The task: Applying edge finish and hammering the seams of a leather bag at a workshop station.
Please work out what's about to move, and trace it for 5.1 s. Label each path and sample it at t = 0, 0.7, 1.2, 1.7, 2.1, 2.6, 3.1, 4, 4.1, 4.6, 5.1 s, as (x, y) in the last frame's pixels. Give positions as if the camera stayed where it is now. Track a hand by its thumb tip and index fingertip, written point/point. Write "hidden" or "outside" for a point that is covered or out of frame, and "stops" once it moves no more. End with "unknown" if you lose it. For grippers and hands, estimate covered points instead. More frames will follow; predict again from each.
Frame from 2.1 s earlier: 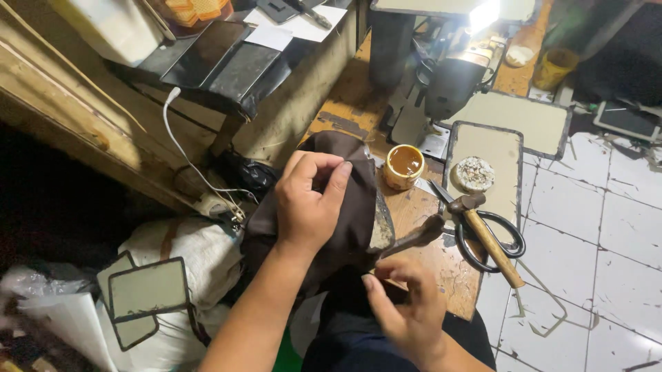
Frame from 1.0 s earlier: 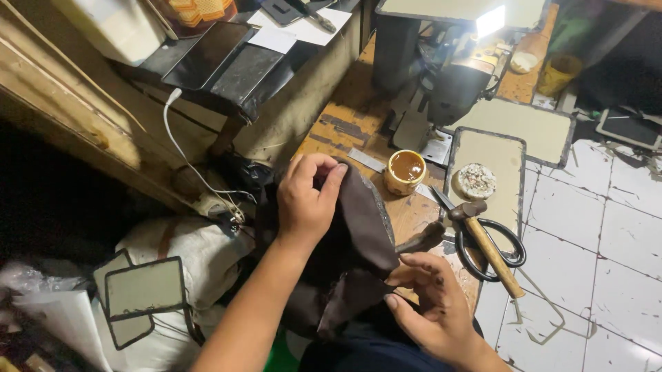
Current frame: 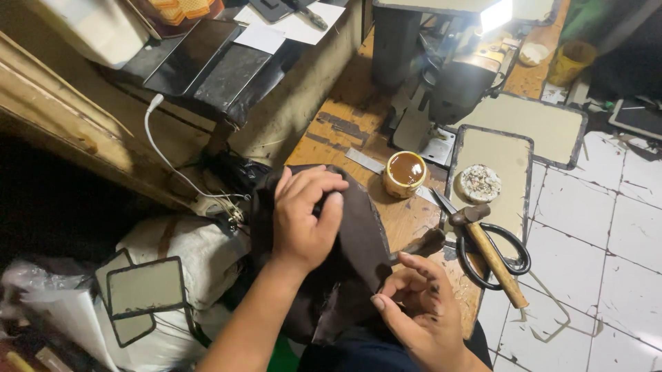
dark brown leather bag: (333, 256) (323, 240) (322, 238) (321, 241) (321, 240) (324, 243) (324, 247) (328, 259) (327, 259) (330, 248) (319, 229)
left hand: (336, 195)/(346, 191) (375, 261)/(356, 188) (372, 261)/(354, 186) (375, 264)/(355, 186) (375, 265)/(355, 186) (375, 267)/(353, 186) (371, 268)/(353, 187) (323, 204)/(320, 174) (311, 196)/(303, 171) (297, 156)/(300, 151) (300, 138)/(301, 130)
right hand: (379, 300)/(402, 257) (401, 206)/(409, 170) (406, 208)/(422, 187) (375, 245)/(367, 192) (381, 268)/(373, 222) (383, 303)/(379, 239) (373, 327)/(385, 267) (350, 310)/(357, 304) (359, 311)/(355, 300) (393, 326)/(371, 321) (346, 314)/(339, 299)

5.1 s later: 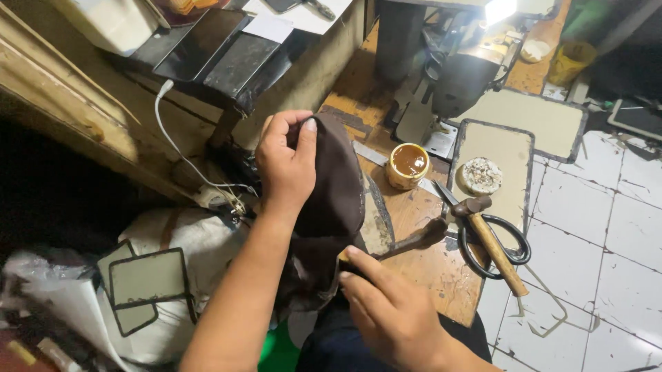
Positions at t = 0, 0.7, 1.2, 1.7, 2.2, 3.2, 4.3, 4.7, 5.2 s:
dark brown leather bag: (326, 212) (332, 222) (329, 224) (335, 225) (343, 232) (331, 216) (329, 219) stops
left hand: (307, 123)/(308, 115) (313, 117)/(313, 111) (313, 126)/(316, 122) (310, 114)/(311, 107) (326, 150)/(321, 131) (380, 250)/(369, 200) (381, 251)/(370, 196) (380, 253)/(370, 196) (375, 255)/(370, 196)
right hand: (352, 294)/(345, 279) (362, 316)/(355, 310) (358, 296)/(392, 287) (367, 290)/(393, 297) (384, 272)/(410, 275) (408, 194)/(417, 155) (402, 229)/(383, 201) (402, 238)/(384, 230) (410, 262)/(385, 252)

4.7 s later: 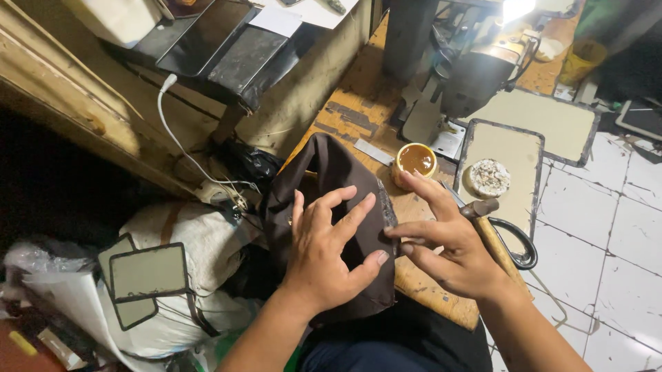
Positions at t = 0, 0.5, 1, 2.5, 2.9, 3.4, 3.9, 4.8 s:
dark brown leather bag: (331, 222) (332, 224) (341, 236) (329, 212) (331, 212) (333, 206) (344, 226) (343, 222)
left hand: (381, 257)/(373, 199) (377, 259)/(373, 199) (356, 196)/(340, 167) (381, 258)/(372, 198) (380, 261)/(372, 197) (379, 259)/(373, 196) (349, 194)/(357, 176) (325, 139)/(329, 122)
right hand: (404, 243)/(387, 235) (412, 268)/(387, 257) (366, 289)/(404, 289) (414, 251)/(425, 210) (411, 223)/(384, 220) (412, 246)/(393, 251) (391, 294)/(392, 286) (370, 299)/(354, 279)

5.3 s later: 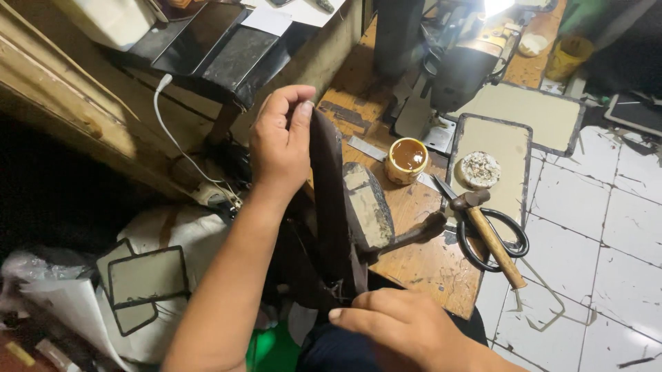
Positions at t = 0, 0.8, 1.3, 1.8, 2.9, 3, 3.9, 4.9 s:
dark brown leather bag: (326, 217) (332, 196) (328, 203) (328, 195) (329, 197) (328, 199) (333, 214) (336, 204)
left hand: (303, 104)/(310, 94) (367, 218)/(367, 206) (378, 250)/(372, 197) (380, 253)/(373, 194) (383, 255)/(373, 190) (382, 259)/(373, 191) (341, 197)/(341, 168) (336, 128)/(324, 142)
right hand: (372, 337)/(335, 316) (396, 276)/(406, 255) (415, 288)/(421, 255) (399, 197)/(409, 157) (412, 227)/(381, 208) (407, 226)/(382, 216) (362, 296)/(360, 287) (396, 245)/(395, 243)

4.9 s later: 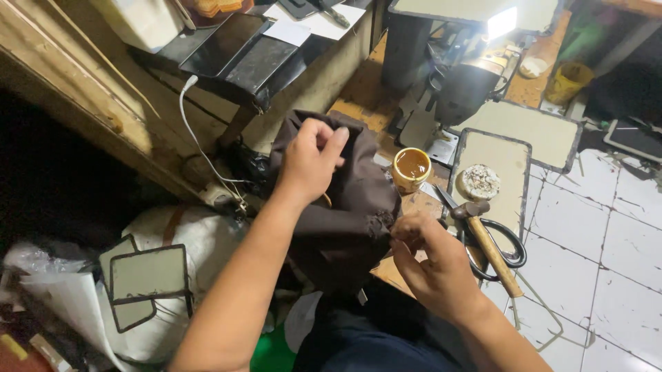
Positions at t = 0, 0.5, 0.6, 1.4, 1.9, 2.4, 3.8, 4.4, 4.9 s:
dark brown leather bag: (341, 202) (336, 213) (336, 213) (329, 226) (329, 213) (327, 201) (324, 193) stops
left hand: (343, 131)/(331, 144) (325, 247)/(326, 239) (335, 257)/(336, 252) (341, 174)/(324, 188) (351, 156)/(336, 162) (364, 214)/(355, 178) (376, 240)/(359, 174) stops
right hand: (397, 241)/(396, 239) (390, 245)/(392, 226) (384, 260)/(373, 228) (385, 285)/(391, 254) (385, 276)/(394, 239) (384, 279)/(398, 238) (417, 196)/(419, 174) (398, 199)/(377, 180) (406, 210)/(383, 212)

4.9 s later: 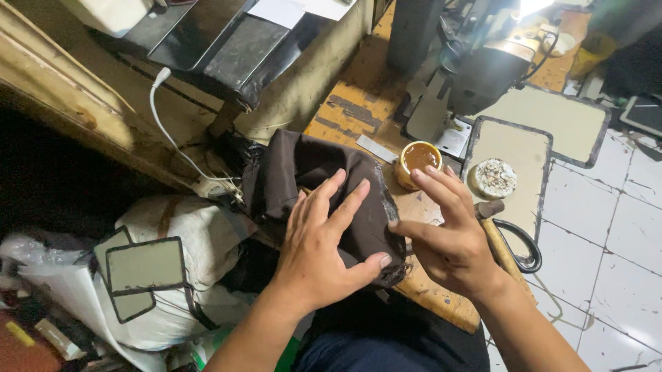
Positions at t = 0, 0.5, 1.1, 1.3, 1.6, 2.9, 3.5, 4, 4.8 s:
dark brown leather bag: (325, 205) (325, 207) (329, 213) (331, 213) (330, 224) (324, 243) (317, 261) (313, 252) (342, 253)
left hand: (383, 261)/(368, 183) (383, 264)/(367, 183) (377, 265)/(346, 177) (348, 289)/(334, 240) (329, 294)/(337, 293) (312, 161)/(302, 171) (300, 182)/(283, 199) (285, 182)/(272, 199) (338, 138)/(323, 141)
right hand: (420, 229)/(392, 229) (416, 244)/(395, 242) (423, 271)/(404, 272) (429, 275)/(413, 275) (396, 328)/(387, 308) (392, 316)/(387, 298) (351, 330)/(356, 330) (349, 295)/(373, 308) (398, 297)/(425, 296)

